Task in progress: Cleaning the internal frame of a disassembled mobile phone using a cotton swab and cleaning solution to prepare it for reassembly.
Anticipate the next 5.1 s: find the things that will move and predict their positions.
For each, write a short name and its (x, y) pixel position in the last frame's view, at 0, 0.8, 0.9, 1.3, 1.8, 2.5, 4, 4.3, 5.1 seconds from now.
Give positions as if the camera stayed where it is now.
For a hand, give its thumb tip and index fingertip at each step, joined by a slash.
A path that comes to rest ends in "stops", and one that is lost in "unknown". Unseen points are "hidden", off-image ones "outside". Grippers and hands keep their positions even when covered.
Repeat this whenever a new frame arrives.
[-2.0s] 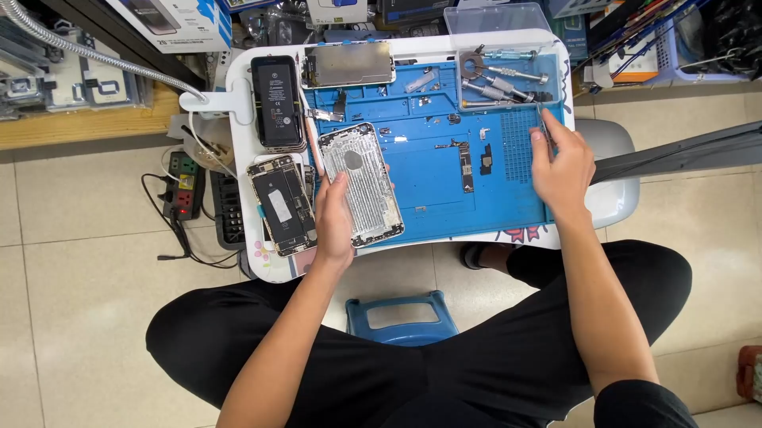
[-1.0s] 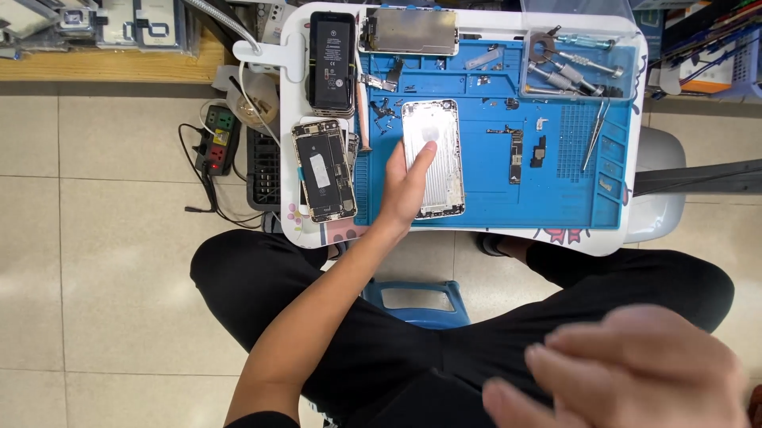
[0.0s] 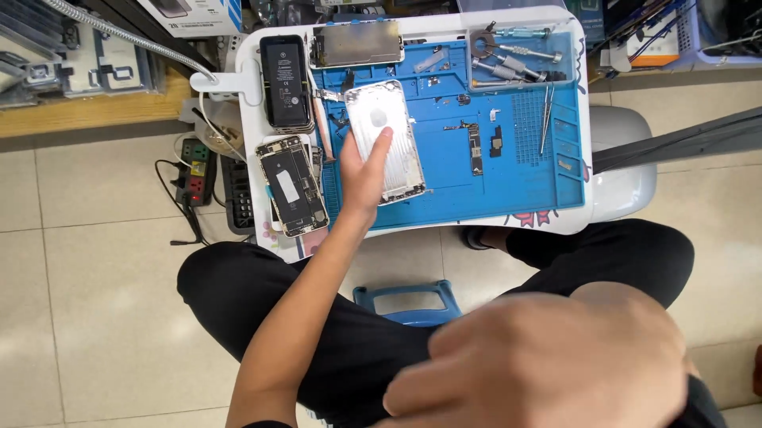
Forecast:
silver phone back housing: (386, 143) (251, 89) (254, 89) (256, 85) (270, 95) (417, 142) (430, 173) (426, 174) (428, 182)
white toothbrush: (320, 117) (322, 116) (325, 118) (335, 130) (429, 132) (509, 129) (474, 136) (479, 136) (473, 139)
left hand: (390, 127)/(380, 118) (254, 78)/(218, 66) (255, 78)/(222, 68) (256, 76)/(222, 69) (268, 77)/(229, 74) (406, 120)/(407, 103) (431, 152)/(422, 124) (425, 154)/(419, 125) (435, 155)/(422, 127)
right hand: outside (321, 145)/(331, 135) (326, 144)/(332, 134) (348, 164)/(341, 148) (461, 176)/(448, 184) (518, 132)/(488, 130) (478, 141)/(466, 132) (481, 138)/(469, 131) (472, 144)/(465, 142)

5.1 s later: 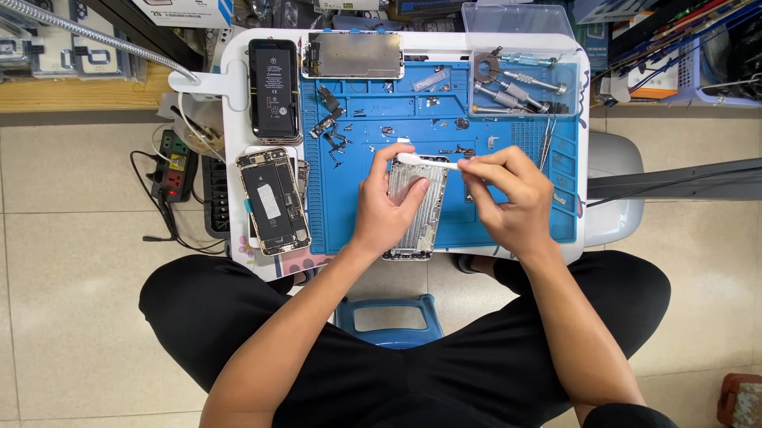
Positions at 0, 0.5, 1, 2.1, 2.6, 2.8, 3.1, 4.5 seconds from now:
silver phone back housing: (416, 208) (414, 207) (411, 205) (411, 206) (408, 201) (416, 209) (413, 204) (399, 197)
white toothbrush: (466, 168) (465, 167) (451, 173) (455, 176) (464, 171) (457, 171) (471, 172) (479, 163)
left hand: (424, 180)/(412, 149) (421, 181)/(408, 150) (414, 181)/(405, 146) (418, 184)/(410, 149) (411, 180)/(401, 147) (420, 185)/(410, 150) (419, 182)/(408, 150) (403, 172)/(390, 137)

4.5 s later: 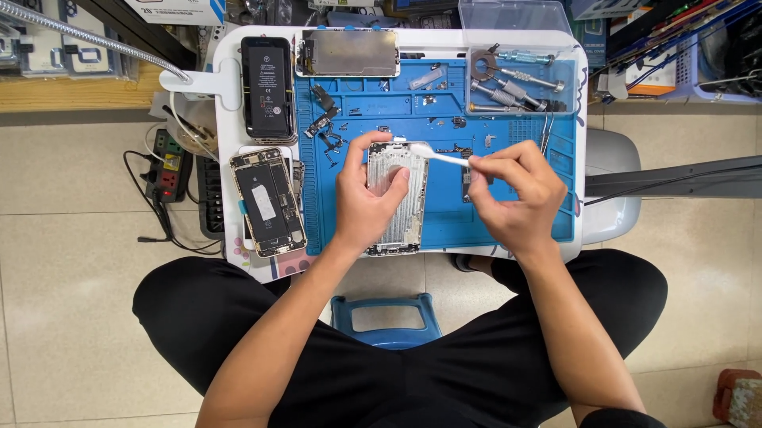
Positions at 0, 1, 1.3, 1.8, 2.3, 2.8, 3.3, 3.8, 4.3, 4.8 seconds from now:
silver phone back housing: (395, 199) (388, 192) (387, 193) (383, 189) (382, 188) (383, 187) (382, 187) (382, 189) (385, 192) (389, 199)
white toothbrush: (476, 164) (472, 176) (473, 168) (470, 177) (465, 187) (464, 179) (463, 184) (471, 169) (471, 161) (471, 167)
left hand: (400, 173)/(386, 137) (393, 165)/(378, 128) (392, 164)/(379, 126) (388, 161)/(376, 125) (384, 162)/(375, 128) (383, 162)/(376, 128) (386, 162)/(380, 128) (385, 166)/(377, 130) (387, 165)/(375, 127) (393, 169)/(380, 131)
right hand: (473, 166)/(467, 165) (469, 172)/(462, 169) (471, 169)/(465, 166) (468, 175)/(462, 174) (460, 187)/(457, 188) (461, 182)/(456, 184) (458, 182)/(455, 186) (469, 168)/(463, 170) (475, 160)/(468, 159) (472, 164)/(466, 159)

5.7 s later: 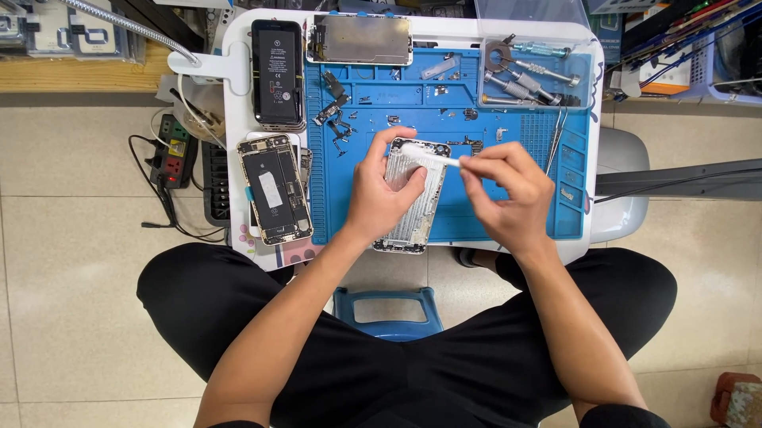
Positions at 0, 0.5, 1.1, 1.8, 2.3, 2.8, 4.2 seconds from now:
white toothbrush: (467, 164) (466, 170) (466, 170) (483, 159) (466, 162) (465, 164) (481, 156)
left hand: (419, 171)/(413, 135) (435, 178)/(431, 140) (431, 174)/(428, 138) (427, 171)/(422, 133) stops

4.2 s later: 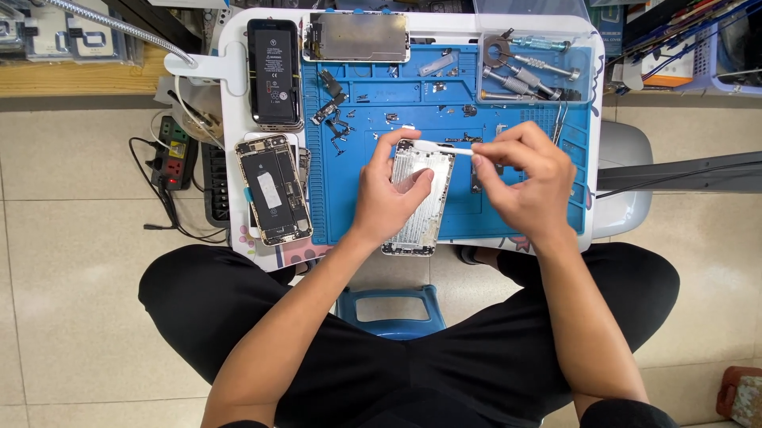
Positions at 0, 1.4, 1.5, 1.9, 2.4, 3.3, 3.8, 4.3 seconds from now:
white toothbrush: (479, 153) (468, 164) (465, 169) (465, 167) (476, 158) (478, 160) (459, 173) (470, 162)
left hand: (425, 173)/(416, 135) (427, 177)/(422, 141) (433, 182)/(428, 146) (433, 181)/(429, 146) (421, 173)/(415, 137) (423, 174)/(417, 137) (428, 179)/(420, 141) (429, 174)/(423, 130)
right hand: (475, 154)/(470, 151) (463, 163)/(459, 159) (460, 166)/(456, 162) (458, 166)/(455, 162) (467, 158)/(465, 155) (466, 160)/(464, 156) (453, 168)/(450, 167) (458, 163)/(456, 161)

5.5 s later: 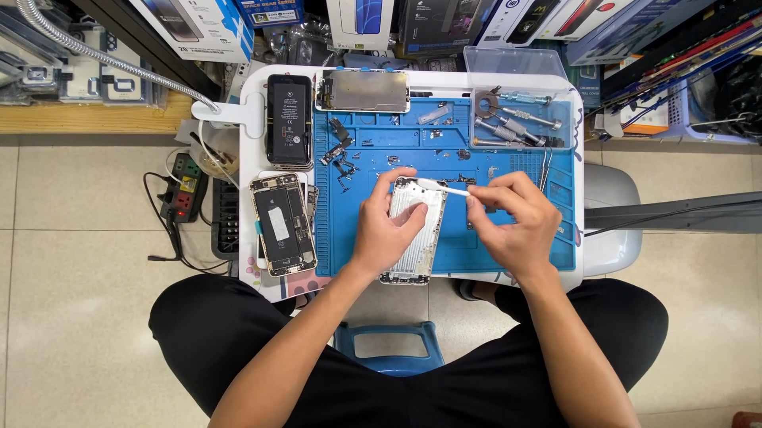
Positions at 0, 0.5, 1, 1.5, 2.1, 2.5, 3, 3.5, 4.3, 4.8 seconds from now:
silver phone back housing: (413, 232) (409, 229) (405, 225) (404, 225) (406, 225) (405, 226) (408, 225) (407, 226) (424, 218) (401, 206)
white toothbrush: (479, 195) (467, 207) (483, 194) (471, 203) (465, 209) (467, 206) (471, 201) (469, 201) (481, 217) (482, 191)
left hand: (419, 208)/(413, 175) (417, 206)/(410, 171) (411, 200)/(403, 167) (411, 203)/(400, 167) (416, 203)/(404, 167) (415, 204)/(404, 167) (420, 207)/(408, 168) (417, 206)/(407, 170) (419, 187)/(421, 181) (384, 170)/(424, 178)
right hand: (468, 194)/(466, 192) (457, 203)/(456, 201) (471, 192)/(469, 190) (464, 199)/(462, 197) (455, 204)/(456, 202) (458, 203)/(458, 202) (462, 200)/(461, 198) (463, 197)/(462, 195) (440, 209)/(445, 207) (473, 188)/(468, 188)

